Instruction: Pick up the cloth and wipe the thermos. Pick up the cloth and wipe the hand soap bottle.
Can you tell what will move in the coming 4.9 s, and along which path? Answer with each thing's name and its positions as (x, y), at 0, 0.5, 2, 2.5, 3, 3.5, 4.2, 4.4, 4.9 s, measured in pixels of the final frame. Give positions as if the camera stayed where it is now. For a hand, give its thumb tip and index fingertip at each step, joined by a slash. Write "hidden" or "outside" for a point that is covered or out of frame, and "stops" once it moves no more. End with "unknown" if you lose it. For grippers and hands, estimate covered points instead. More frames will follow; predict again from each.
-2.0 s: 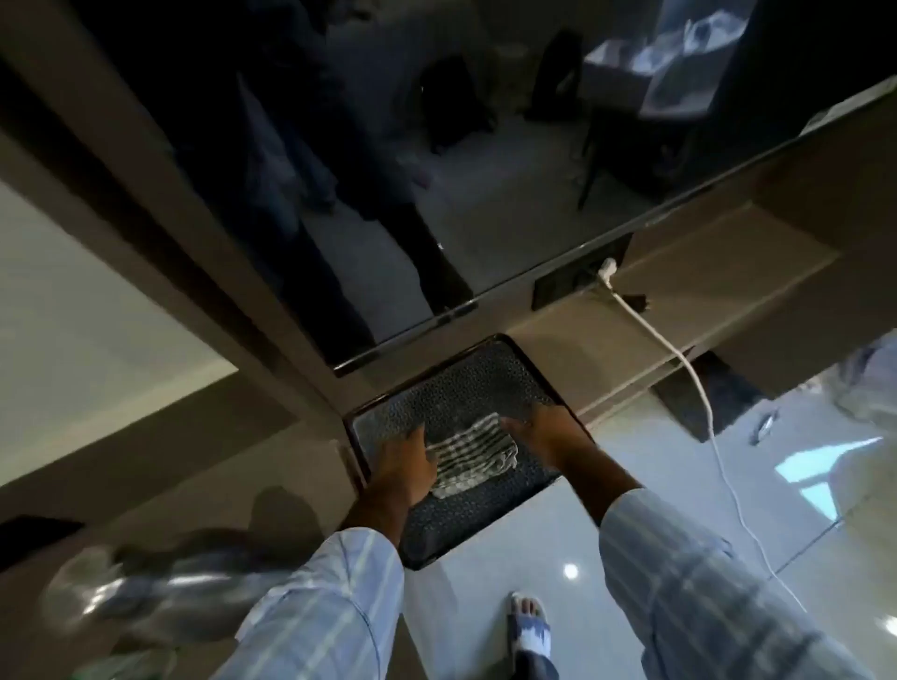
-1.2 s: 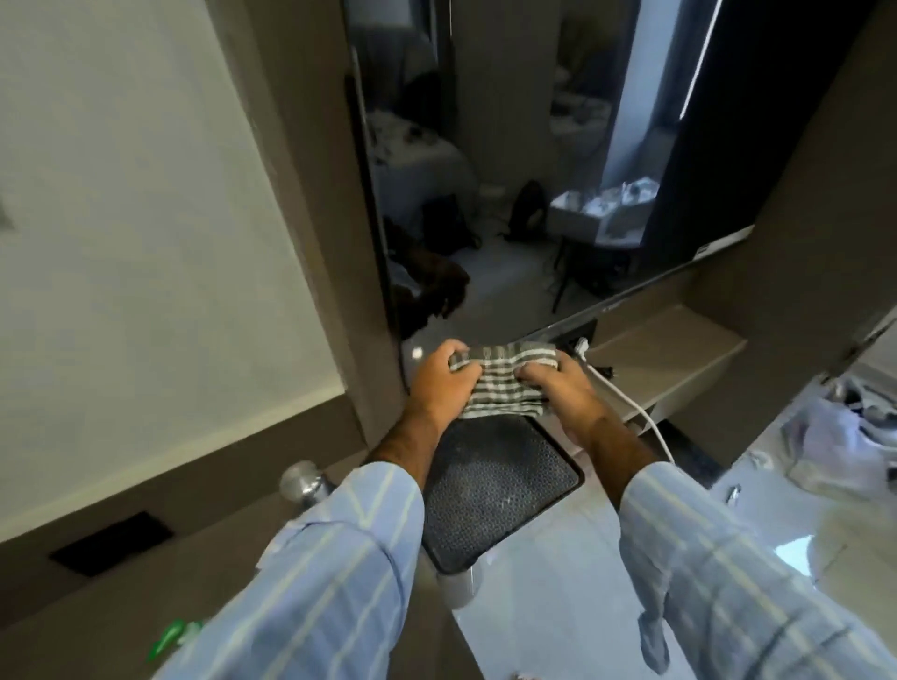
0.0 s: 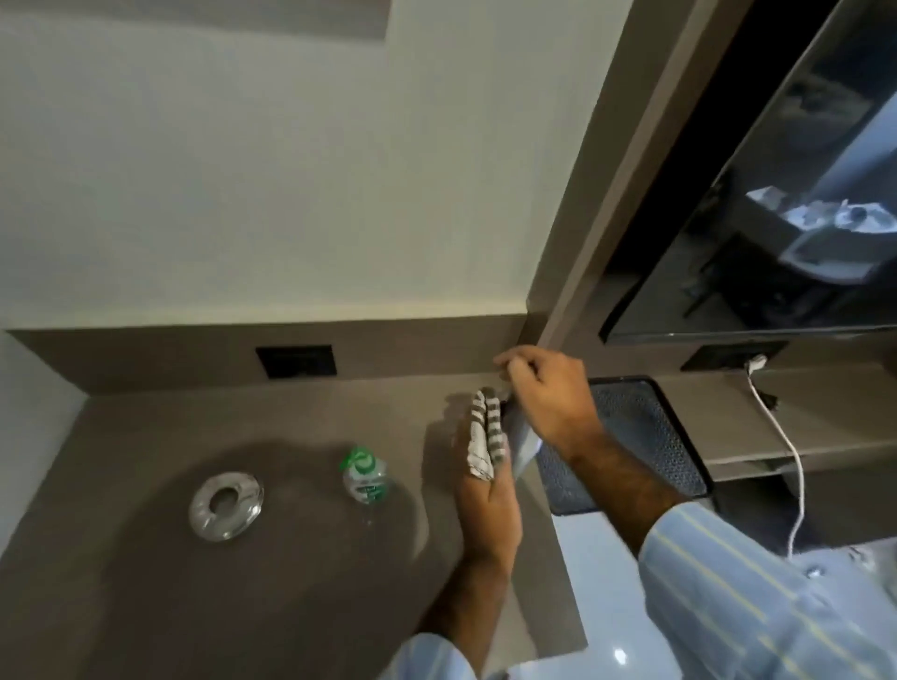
checkered cloth: (485, 433) (467, 462) (363, 464) (305, 473) (306, 388) (296, 455) (370, 499) (382, 621) (247, 561)
hand soap bottle with green pump: (364, 478) (364, 478) hidden (354, 478) (339, 443) (391, 430) (390, 407) (364, 437) (338, 481)
left hand: (491, 437)/(481, 403) (488, 455)/(461, 429) (363, 485)/(376, 446) (317, 466)/(321, 450) (338, 391)/(323, 383) (305, 487)/(291, 469) (365, 525)/(380, 494) (357, 650)/(393, 616) (243, 576)/(245, 557)
right hand: (516, 359)/(491, 365) (517, 360)/(493, 346) (388, 478)/(370, 492) (346, 498)/(364, 441) (315, 503)/(328, 420) (384, 418)/(392, 409) (381, 419)/(401, 396) (359, 457)/(373, 424) (340, 508)/(355, 463)

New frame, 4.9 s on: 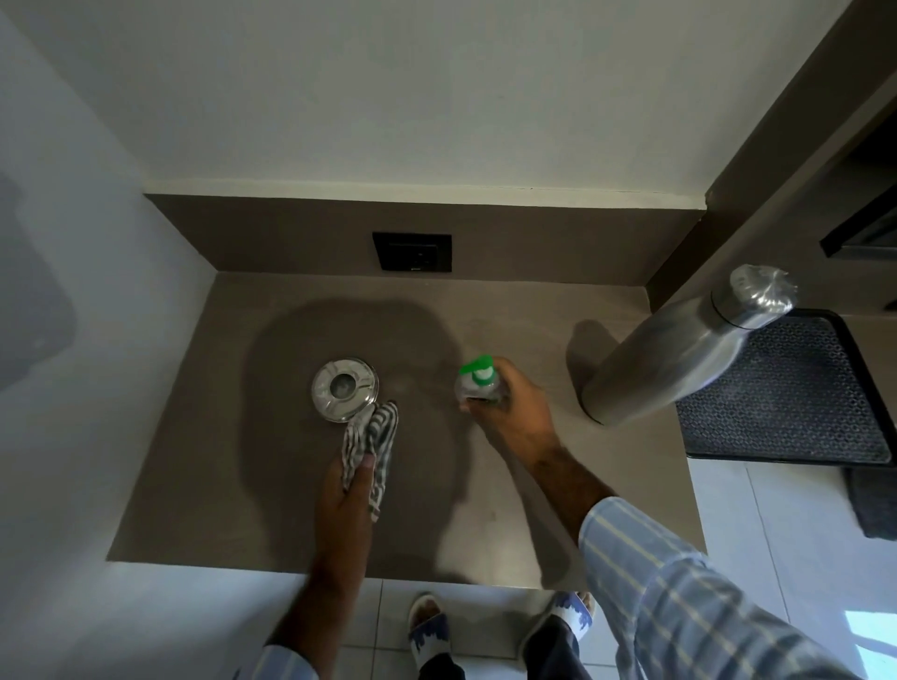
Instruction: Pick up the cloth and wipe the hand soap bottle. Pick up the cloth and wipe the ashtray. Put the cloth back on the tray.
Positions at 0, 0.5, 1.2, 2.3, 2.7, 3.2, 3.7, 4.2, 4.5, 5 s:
checkered cloth: (370, 446) (299, 346) (324, 321) (283, 391) (386, 454) (257, 435) (273, 408) (346, 159) outside outside
round metal ashtray: (345, 390) (345, 390) (326, 379) (385, 219) (337, 296) (323, 388) (324, 391) (282, 443) hidden hidden
left hand: (366, 458)/(368, 442) (300, 366)/(291, 364) (319, 334)/(328, 329) (298, 417)/(283, 385) (359, 468)/(394, 446) (255, 422)/(260, 409) (262, 394)/(262, 385) (337, 142)/(339, 126) (875, 5)/outside outside
right hand: (459, 410)/(475, 367) (379, 404)/(380, 422) (331, 338)/(303, 344) (431, 185)/(406, 203) (364, 286)/(354, 289) (342, 384)/(341, 389) (336, 373)/(365, 381) (410, 146)/(413, 156) outside outside

